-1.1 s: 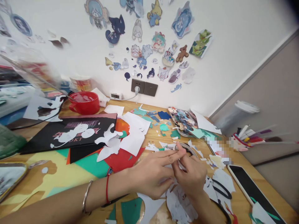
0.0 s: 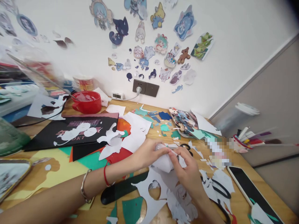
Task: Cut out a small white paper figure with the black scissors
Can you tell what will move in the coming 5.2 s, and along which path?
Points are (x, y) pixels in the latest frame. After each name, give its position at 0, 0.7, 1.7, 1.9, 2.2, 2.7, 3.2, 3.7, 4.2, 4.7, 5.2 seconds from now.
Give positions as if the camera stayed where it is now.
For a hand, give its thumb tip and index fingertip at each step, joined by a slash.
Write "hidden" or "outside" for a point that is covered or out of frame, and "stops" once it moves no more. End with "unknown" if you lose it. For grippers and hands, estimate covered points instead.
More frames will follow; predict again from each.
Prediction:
small white paper piece: (164, 161) (171, 157) stops
left hand: (170, 148)/(168, 152) (172, 150)/(170, 156) (170, 152)/(167, 162) (169, 155)/(167, 165) (168, 156)/(168, 163) (167, 157)/(165, 165) (179, 175)/(171, 171) (174, 164)/(170, 169) (170, 153)/(169, 161) (168, 156)/(165, 162) (166, 159)/(164, 160)
right hand: (172, 154)/(173, 159) (182, 148)/(181, 154) (174, 153)/(171, 151) (175, 153)/(172, 154) (173, 154)/(172, 154) (172, 155)/(172, 156) (171, 158)/(173, 160) (169, 157)/(173, 161) (173, 155)/(171, 154) (171, 155)/(170, 155) (171, 156)/(169, 156)

